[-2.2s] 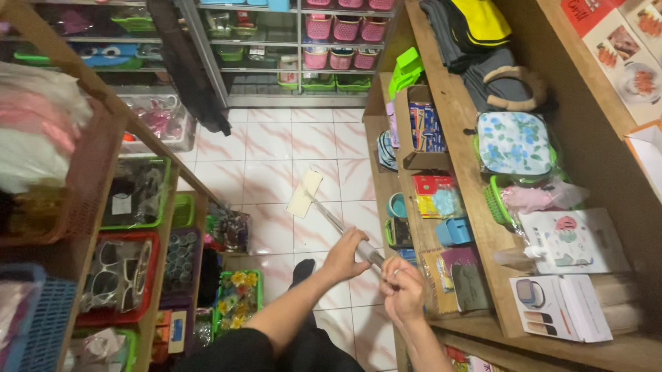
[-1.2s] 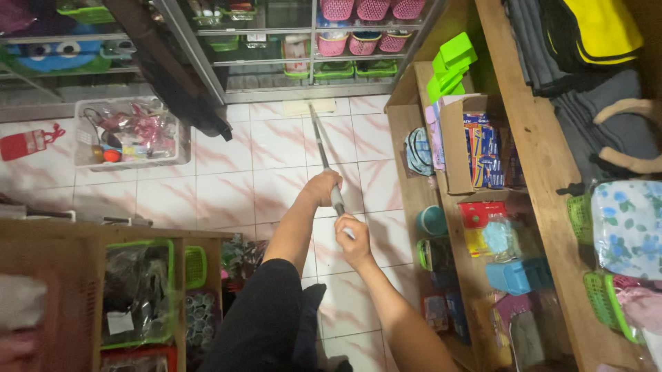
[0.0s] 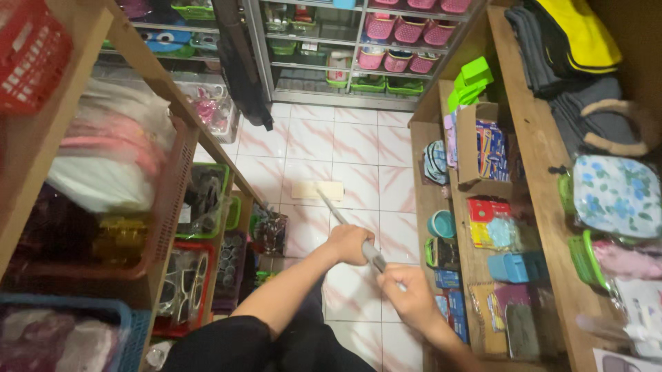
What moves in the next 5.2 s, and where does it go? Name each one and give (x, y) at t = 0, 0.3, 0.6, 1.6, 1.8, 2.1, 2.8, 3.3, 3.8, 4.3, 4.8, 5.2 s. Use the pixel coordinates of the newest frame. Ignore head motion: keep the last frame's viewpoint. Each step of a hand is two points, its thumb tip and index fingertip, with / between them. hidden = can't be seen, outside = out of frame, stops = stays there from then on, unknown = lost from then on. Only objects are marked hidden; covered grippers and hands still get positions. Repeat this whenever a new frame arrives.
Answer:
flat mop with metal handle: (338, 216) (327, 159) (318, 121) (321, 216) (314, 219) (306, 203) (275, 166) (277, 175) (276, 178) (271, 166) (280, 166) (335, 228)
left hand: (363, 258)/(366, 251) (346, 200)/(348, 193) (333, 163)/(332, 150) (356, 260)/(351, 246) (346, 255)/(343, 244) (333, 243)/(328, 231) (306, 207)/(301, 197) (316, 214)/(310, 204) (316, 219)/(308, 204) (303, 206)/(298, 197) (313, 221)/(309, 204) (373, 260)/(372, 249)
right hand: (379, 279)/(389, 294) (351, 212)/(357, 222) (324, 175)/(331, 182) (364, 278)/(377, 294) (349, 278)/(361, 291) (324, 267)/(334, 278) (297, 224)/(307, 232) (313, 232)/(326, 241) (314, 239)/(327, 247) (297, 222)/(305, 232) (316, 235)/(322, 241) (404, 282)/(417, 296)

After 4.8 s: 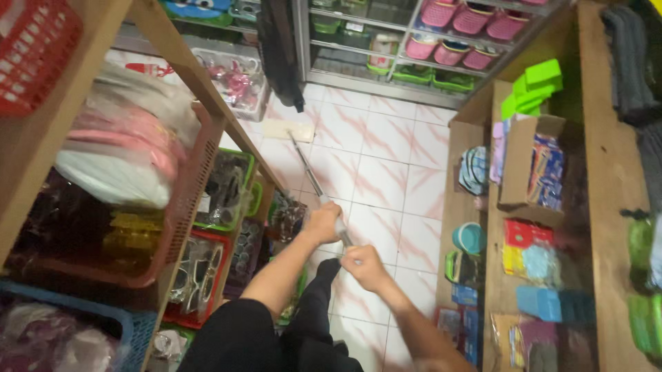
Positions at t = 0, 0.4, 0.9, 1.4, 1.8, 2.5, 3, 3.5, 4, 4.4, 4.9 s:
flat mop with metal handle: (311, 177) (364, 258) (394, 302) (393, 317) (378, 308) (411, 344) (411, 294) (432, 308) (426, 176) (412, 147) (428, 209)
left hand: (339, 237)/(337, 219) (401, 295)/(401, 282) (420, 342)/(423, 330) (416, 367)/(420, 350) (411, 348)/(403, 334) outside (431, 340)/(425, 323) (449, 359)/(456, 344) (443, 223)/(434, 215) (407, 191)/(412, 182) (444, 282)/(434, 257)
right hand: (342, 261)/(348, 267) (436, 336)/(449, 355) outside outside outside outside outside outside (428, 255)/(442, 266) (399, 218)/(409, 227) (430, 316)/(446, 326)

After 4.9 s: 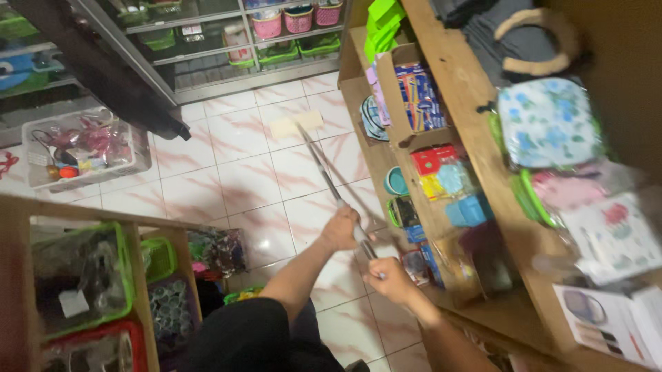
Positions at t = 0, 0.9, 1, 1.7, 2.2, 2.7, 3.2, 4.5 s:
flat mop with metal handle: (329, 182) (415, 330) (394, 291) (380, 270) outside outside outside (287, 170)
left hand: (371, 240)/(356, 222) outside/(453, 355) (428, 336)/(423, 319) (388, 312)/(393, 305) outside outside outside (310, 238)/(309, 204)
right hand: (365, 278)/(382, 280) outside outside outside outside outside outside (304, 249)/(313, 255)

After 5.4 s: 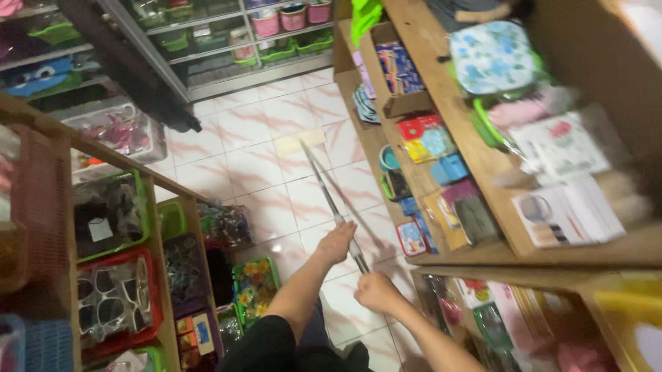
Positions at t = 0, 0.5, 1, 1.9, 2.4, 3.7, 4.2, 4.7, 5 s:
flat mop with metal handle: (328, 197) (393, 277) (345, 180) (320, 124) (366, 217) (314, 79) (314, 96) (317, 156) (298, 179)
left hand: (342, 246)/(355, 223) (428, 319)/(428, 309) (364, 218)/(371, 200) (325, 202)/(335, 175) (393, 276)/(401, 257) (334, 121)/(335, 113) (338, 141)/(338, 132) (357, 194)/(353, 183) (343, 204)/(335, 194)
right hand: (359, 294)/(366, 296) outside (397, 257)/(397, 248) (345, 185)/(352, 173) (422, 312)/(421, 291) (335, 125)/(334, 115) (341, 146)/(342, 136) (373, 199)/(364, 185) (359, 210)/(345, 197)

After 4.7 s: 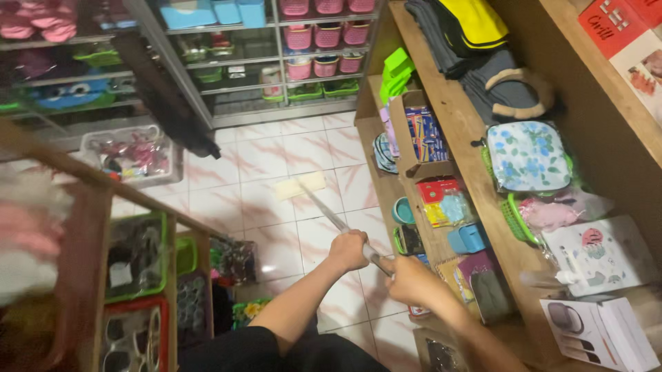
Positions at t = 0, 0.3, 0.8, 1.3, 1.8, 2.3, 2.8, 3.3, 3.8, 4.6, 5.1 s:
flat mop with metal handle: (331, 215) (309, 239) (274, 191) (222, 161) (249, 157) (247, 159) (231, 156) (217, 161) (248, 146) (246, 135) (167, 139)
left hand: (367, 258)/(363, 244) (351, 267)/(344, 254) (322, 206)/(321, 200) (274, 156)/(267, 161) (293, 150)/(287, 151) (287, 145)/(282, 151) (280, 144)/(273, 151) (265, 159)/(259, 154) (295, 138)/(287, 134) (275, 114)/(267, 128) (217, 138)/(203, 138)
right hand: (387, 279)/(378, 258) (373, 293)/(358, 272) (355, 211)/(337, 199) (295, 145)/(271, 149) (324, 126)/(301, 134) (314, 125)/(299, 131) (303, 122)/(284, 129) (289, 130)/(271, 137) (314, 101)/(299, 110) (302, 102)/(285, 100) (222, 120)/(227, 123)

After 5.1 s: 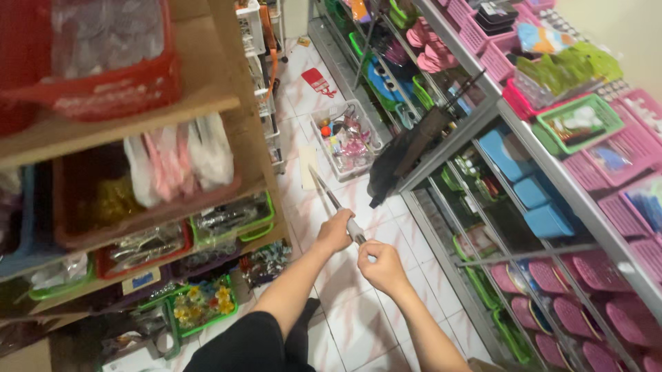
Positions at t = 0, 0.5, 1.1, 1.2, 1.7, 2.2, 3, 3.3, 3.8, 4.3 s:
flat mop with metal handle: (331, 197) (313, 136) (321, 189) (329, 203) (357, 256) (325, 145) (311, 144) (331, 196) (356, 286) (339, 248)
left hand: (356, 232)/(352, 217) (333, 178)/(326, 168) (359, 226)/(345, 211) (371, 243)/(355, 228) (391, 293)/(382, 277) (353, 184)/(342, 176) (351, 181)/(335, 170) (375, 233)/(356, 221) (395, 322)/(386, 306) (371, 288)/(359, 269)
right hand: (362, 257)/(361, 262) (328, 192)/(328, 193) (359, 251)/(361, 252) (370, 270)/(374, 271) (403, 329)/(409, 333) (345, 204)/(346, 206) (347, 200)/(348, 205) (376, 258)/(380, 262) (415, 354)/(424, 364) (367, 319)/(372, 324)

